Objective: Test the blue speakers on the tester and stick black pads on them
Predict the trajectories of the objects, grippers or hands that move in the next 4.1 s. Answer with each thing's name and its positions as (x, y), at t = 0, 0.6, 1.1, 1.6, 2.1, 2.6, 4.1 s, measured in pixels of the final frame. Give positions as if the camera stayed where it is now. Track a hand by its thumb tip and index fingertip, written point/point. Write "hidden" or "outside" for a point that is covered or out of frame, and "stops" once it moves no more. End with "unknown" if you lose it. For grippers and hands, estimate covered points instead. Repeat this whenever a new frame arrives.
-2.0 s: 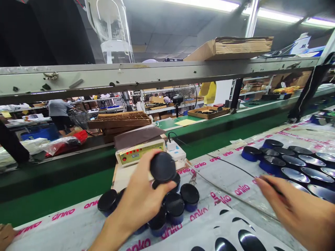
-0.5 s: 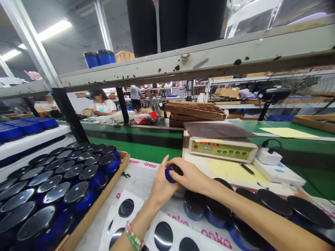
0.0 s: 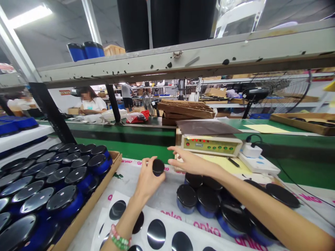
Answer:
black test cable: (298, 185) (296, 184) (287, 178) (294, 186) outside hidden hidden
blue speaker with black top: (158, 167) (148, 172) (148, 172) (147, 169) (148, 172) stops
blue speaker with black top: (194, 180) (184, 169) (170, 182) (143, 187) (148, 189) stops
blue speaker with black top: (186, 198) (187, 199) (185, 197) (185, 197) (190, 195) (212, 186) (194, 183)
left hand: (161, 173)/(156, 157) (191, 219)/(185, 186) (142, 155)/(143, 160) (148, 157)/(151, 161) (190, 206)/(191, 179) (221, 198)/(216, 175) unknown
right hand: (169, 164)/(167, 152) (185, 171)/(178, 164) (167, 178)/(162, 182) (139, 201)/(136, 196) (219, 184)/(210, 174) unknown

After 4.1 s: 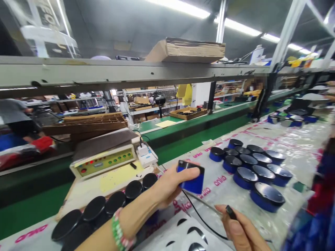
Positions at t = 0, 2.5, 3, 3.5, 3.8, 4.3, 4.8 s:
black test cable: hidden (186, 174) (187, 165) (165, 165) (146, 164) (133, 169) (129, 170)
blue speaker with black top: (67, 226) (67, 226) (67, 226) (67, 226) (59, 233) (18, 250) (17, 249)
blue speaker with black top: (190, 177) (132, 202) (160, 199) stops
left hand: (202, 168)/(200, 166) (138, 220)/(130, 180) (128, 197)/(131, 196) outside/(50, 222) (68, 242)/(60, 217) outside/(29, 222) outside

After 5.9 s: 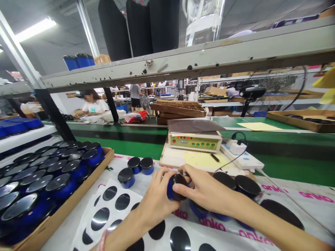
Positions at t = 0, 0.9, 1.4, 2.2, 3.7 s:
black test cable: (230, 162) (234, 161) (235, 163) (195, 212) (195, 212)
blue speaker with black top: (177, 187) (189, 189) (190, 192) (152, 171) (162, 174)
left hand: (175, 197)/(178, 174) (204, 210)/(180, 167) (194, 212)/(184, 175) (150, 172)/(145, 162) (161, 175)/(157, 165)
right hand: (177, 183)/(184, 182) (199, 173)/(199, 175) (198, 180)/(203, 185) (189, 154)/(190, 162) (185, 155)/(185, 154)

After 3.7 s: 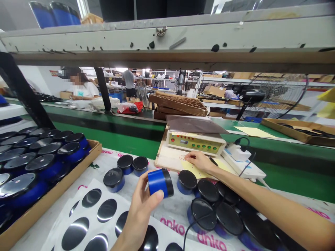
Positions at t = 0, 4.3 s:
left hand: (161, 188)/(154, 172) (189, 208)/(198, 186)
right hand: (184, 157)/(183, 156) (246, 214)/(252, 213)

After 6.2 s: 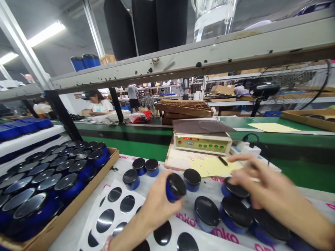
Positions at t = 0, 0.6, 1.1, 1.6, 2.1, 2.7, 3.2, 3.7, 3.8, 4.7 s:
black test cable: hidden hidden (310, 202) (298, 188) (298, 194) (288, 182) (278, 167) (291, 184) (298, 187) (290, 178)
blue speaker with black top: (271, 229) (271, 229) (271, 229) (271, 229) (271, 229) (271, 229) (271, 229) outside outside (315, 239)
blue speaker with black top: (175, 188) (146, 182) stops
blue speaker with black top: (192, 180) (192, 180) (192, 180) (192, 178) (200, 187) (202, 186) (216, 184) stops
blue speaker with black top: (206, 213) (206, 213) (213, 215) (218, 209) stops
blue speaker with black top: (236, 215) (236, 215) (240, 228) (234, 182) (240, 197) (254, 197) stops
blue speaker with black top: (271, 235) (271, 235) (271, 235) (271, 235) (271, 235) (271, 235) (275, 235) (299, 232) (317, 240) (183, 171)
left hand: (179, 197)/(175, 172) (135, 165)/(134, 162) (217, 239)/(212, 197) (198, 181)/(197, 165) (208, 173)/(205, 170) (214, 192)/(214, 178) outside/(259, 215) outside/(273, 209) outside/(292, 218) (188, 180)/(182, 163)

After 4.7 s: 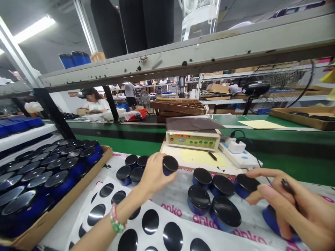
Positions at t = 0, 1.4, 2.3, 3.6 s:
black test cable: (262, 169) (268, 178) (261, 165) (278, 184)
blue speaker with black top: (247, 186) (247, 186) (256, 189) hidden
blue speaker with black top: (276, 220) (282, 221) (287, 229) (287, 229)
blue speaker with black top: (202, 178) (207, 183) (211, 189) (221, 191)
blue speaker with black top: (170, 165) (157, 170) stops
left hand: (176, 174)/(171, 159) (212, 185)/(203, 171) (210, 202)/(213, 174) (236, 213)/(224, 170)
right hand: (254, 186)/(245, 178) (268, 209)/(295, 226) (255, 191)/(249, 180) (221, 187)/(217, 178)

